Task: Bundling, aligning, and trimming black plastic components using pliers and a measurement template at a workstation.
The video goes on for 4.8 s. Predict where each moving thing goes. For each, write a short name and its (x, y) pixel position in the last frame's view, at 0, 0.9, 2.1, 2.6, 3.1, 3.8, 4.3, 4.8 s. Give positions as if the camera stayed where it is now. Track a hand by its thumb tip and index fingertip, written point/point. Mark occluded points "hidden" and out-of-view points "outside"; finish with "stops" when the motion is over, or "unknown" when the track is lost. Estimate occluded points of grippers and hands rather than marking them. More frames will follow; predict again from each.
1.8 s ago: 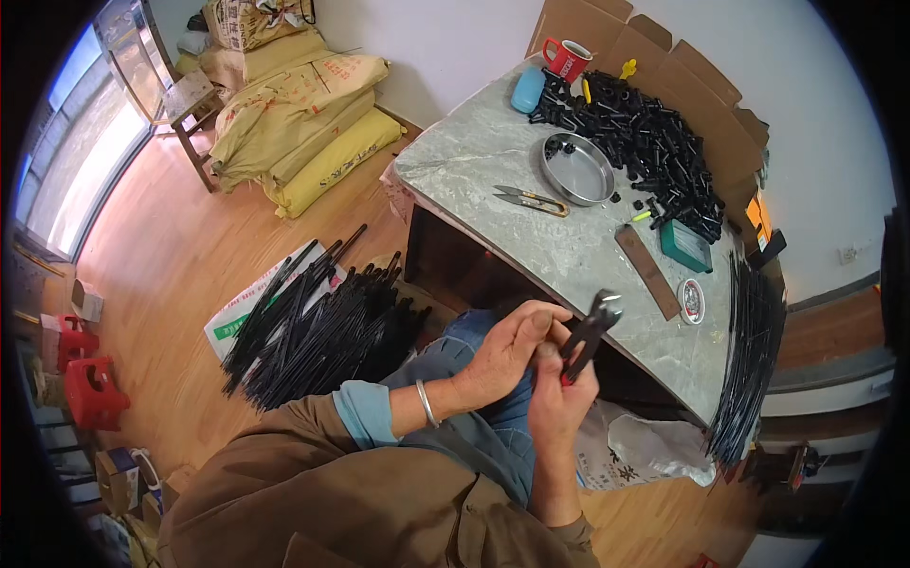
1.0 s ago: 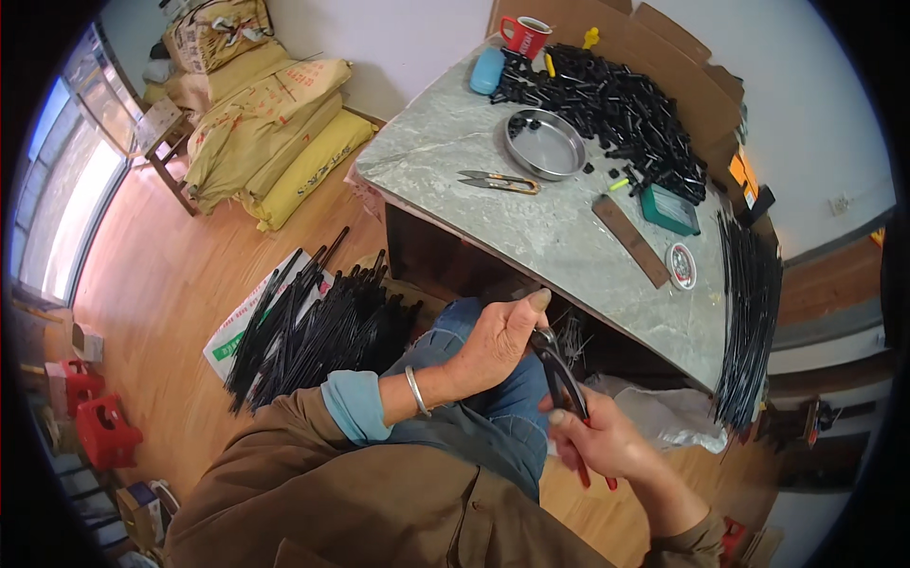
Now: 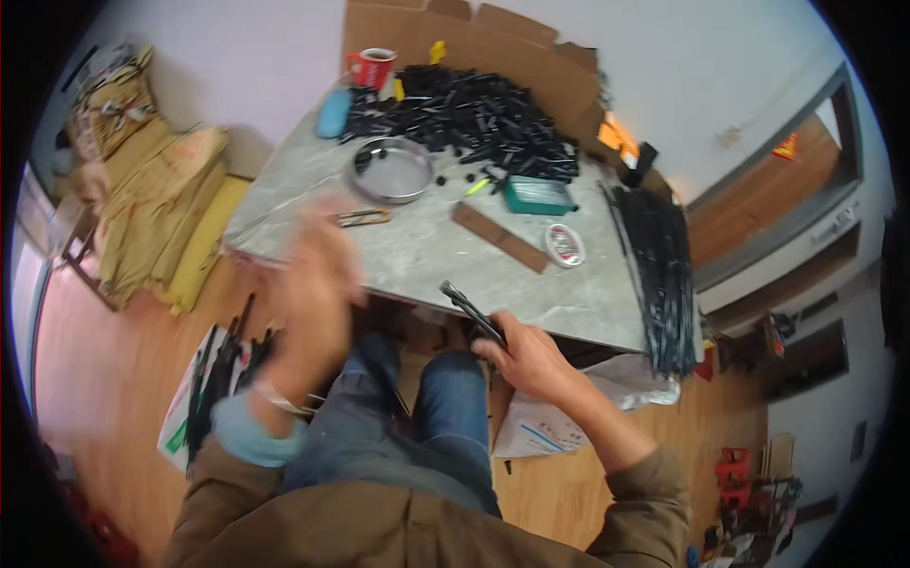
red-handled pliers: (481, 318) (566, 306) stops
handful of black umbrella ribs: hidden hidden (643, 270) (676, 241) (710, 191) (619, 79) (547, 134) (573, 163)
left hand: (314, 226)/(357, 225) (275, 358)/(261, 349) (348, 390)/(341, 378) (397, 400)/(396, 383) (631, 283)/(629, 290) (672, 59)/(654, 88) (567, 111)/(565, 138) (576, 136)/(580, 157)
right hand: (480, 351)/(488, 333) (639, 273)/(653, 279) (632, 279)/(637, 281) (677, 256)/(680, 260) (705, 212)/(702, 220) (556, 144)/(536, 138) (534, 213)/(523, 219) (587, 216)/(566, 223)

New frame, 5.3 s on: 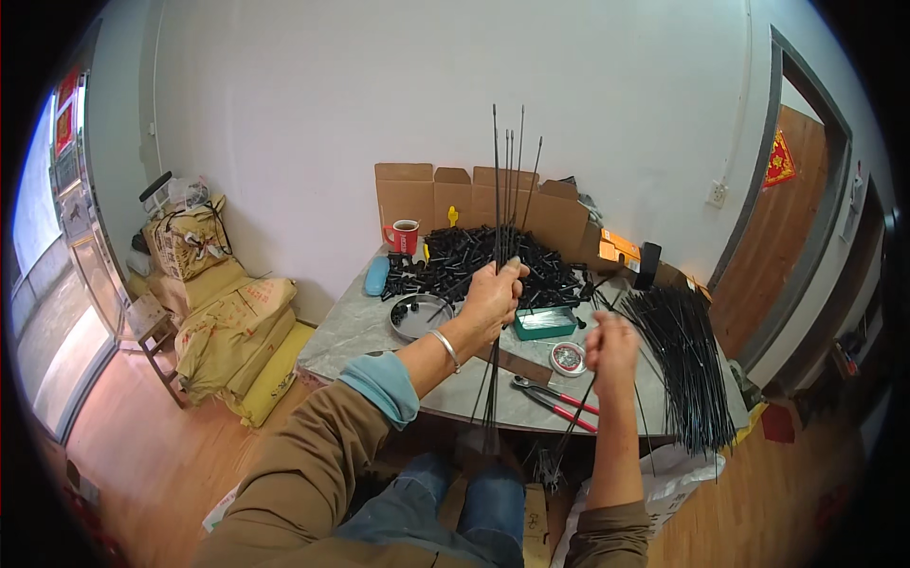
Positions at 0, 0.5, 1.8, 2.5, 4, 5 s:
handful of black umbrella ribs: (502, 284) (535, 293) (487, 342) (500, 381) (493, 379) (487, 369)
left hand: (518, 260)/(523, 273) (544, 285)/(553, 285) (487, 375)/(506, 385) (496, 427)/(512, 428) (486, 358)/(478, 321) (513, 356)/(520, 339)
right hand: (616, 311)/(602, 314) (537, 331)/(546, 338) (533, 376)/(537, 334) (524, 353)/(512, 326) (502, 357)/(490, 363) (544, 320)/(546, 315)

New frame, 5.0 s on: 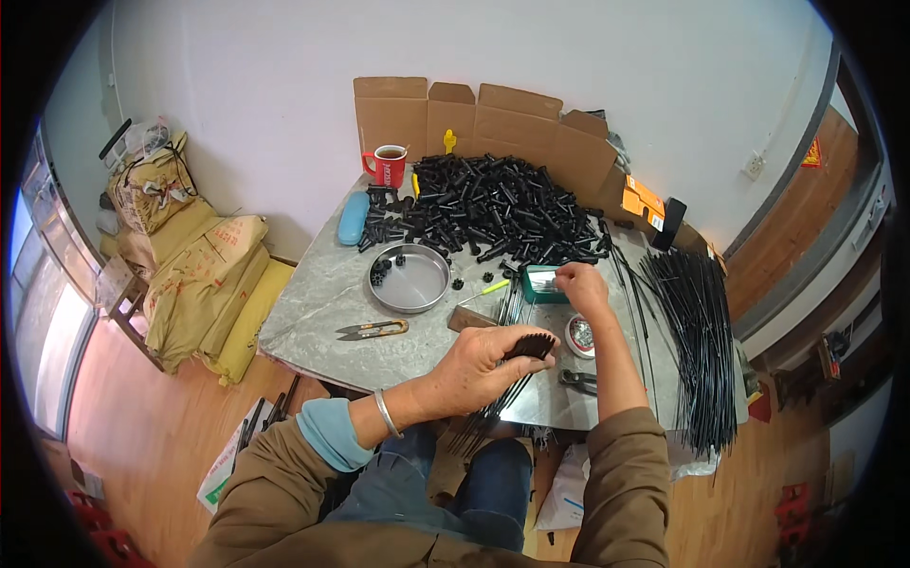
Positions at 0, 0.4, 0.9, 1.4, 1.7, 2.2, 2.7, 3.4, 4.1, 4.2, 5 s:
handful of black umbrella ribs: (505, 381) (502, 376) (506, 379) (509, 382) (512, 387) (509, 392) (504, 391) (503, 387) (504, 392) (505, 398) (494, 409)
thin silver wire: hidden (548, 278) (554, 344) (557, 335) (569, 345) (559, 347) (541, 340) (541, 335) (537, 335) (513, 329) (542, 365)
left hand: (541, 366)/(552, 342) (535, 356)/(546, 339) (532, 349)/(547, 337) (534, 352)/(549, 343) (545, 364)/(561, 355) (542, 375)/(560, 361) (534, 380)/(544, 367) (536, 371)/(543, 364) (545, 380)/(541, 375) (546, 388)/(541, 376) (502, 440)/(513, 376)
right hand: (559, 280)/(561, 273) (560, 274)/(563, 269) (577, 349)/(576, 342) (581, 350)/(574, 337) (587, 351)/(586, 344) (557, 357)/(570, 346) (543, 350)/(560, 341) (531, 347)/(546, 324) (531, 340)/(536, 327) (526, 339)/(532, 330) (546, 353)/(545, 350)

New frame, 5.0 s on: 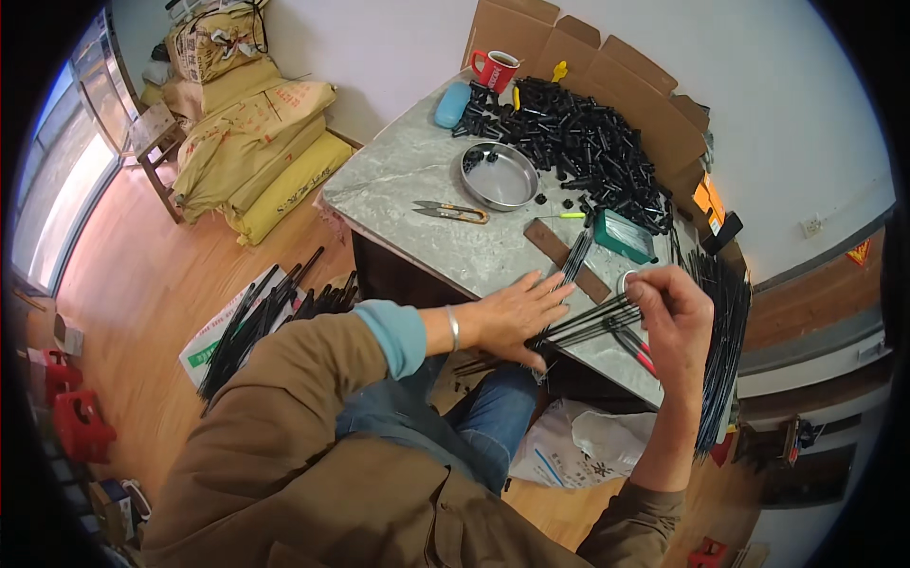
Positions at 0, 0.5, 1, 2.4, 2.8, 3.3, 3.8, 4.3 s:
handful of black umbrella ribs: (555, 327) (547, 318) (560, 302) (552, 300) (552, 300) (553, 292) stops
thin silver wire: (630, 295) hidden hidden (604, 344) (604, 343) (605, 342) (575, 336) (546, 329)
left hand: (538, 364)/(570, 305) (533, 370)/(559, 310) (531, 374)/(565, 315) (529, 381)/(557, 315) unknown
right hand: (637, 285)/(636, 282) (656, 226)/(635, 233) (622, 221)/(625, 232) (599, 245)/(597, 239) (578, 252)/(579, 244) (600, 239)/(599, 230) (624, 242)/(627, 242) (599, 260)/(598, 256)

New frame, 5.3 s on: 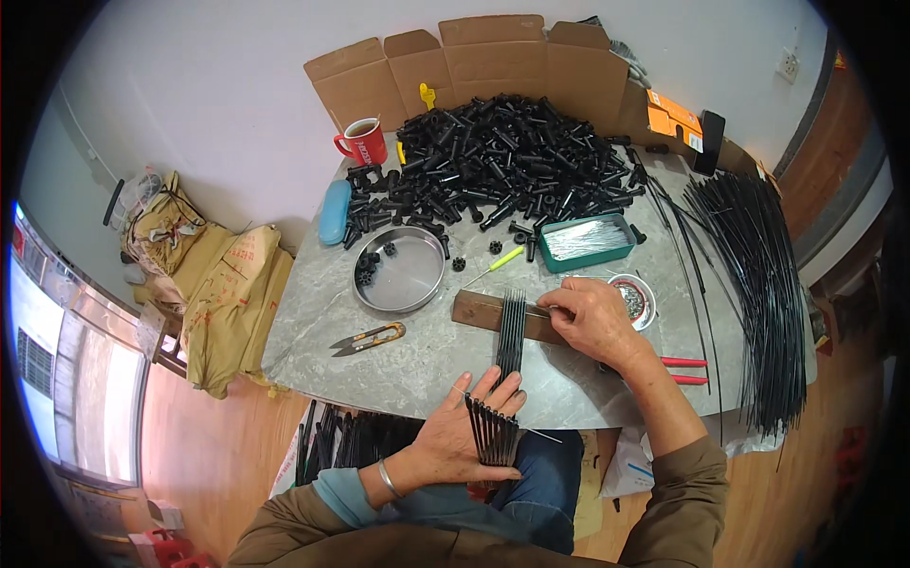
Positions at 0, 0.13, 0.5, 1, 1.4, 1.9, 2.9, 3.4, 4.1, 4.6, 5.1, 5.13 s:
thin silver wire: (513, 420) (512, 422) (512, 424) (501, 425) (493, 426) (482, 427) (454, 428) (461, 428) (471, 428) (507, 417) (497, 399) (498, 398)
thin silver wire: (535, 308) (534, 307) (535, 306) (533, 305) (533, 304) (532, 305) (531, 305) (530, 306) (527, 304) (523, 300) (517, 297) (517, 296)

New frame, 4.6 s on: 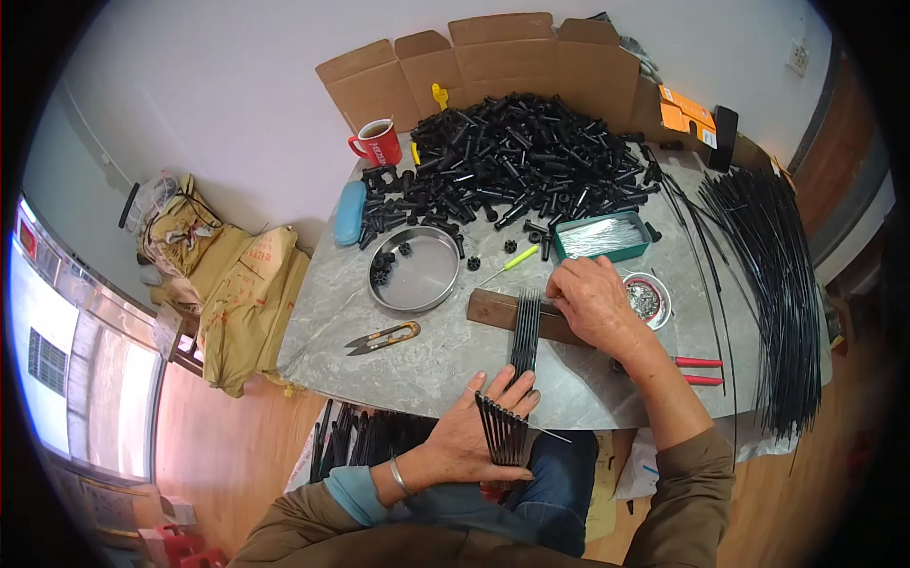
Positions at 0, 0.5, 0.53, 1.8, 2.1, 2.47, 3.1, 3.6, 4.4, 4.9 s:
thin silver wire: (520, 417) (511, 398) (511, 398) (562, 404) (569, 401) (570, 406) (577, 410) (574, 411) hidden hidden
thin silver wire: hidden hidden hidden hidden hidden hidden hidden (594, 236) (567, 309) (567, 311)
right hand: (563, 298)/(560, 296) (552, 300)/(549, 287) (553, 301)/(550, 286) (579, 303)/(580, 302) (569, 306)/(571, 304) (606, 239)/(604, 229) (606, 237)/(604, 231) (609, 237)/(613, 232) (603, 312)/(593, 307) (600, 315)/(589, 308)

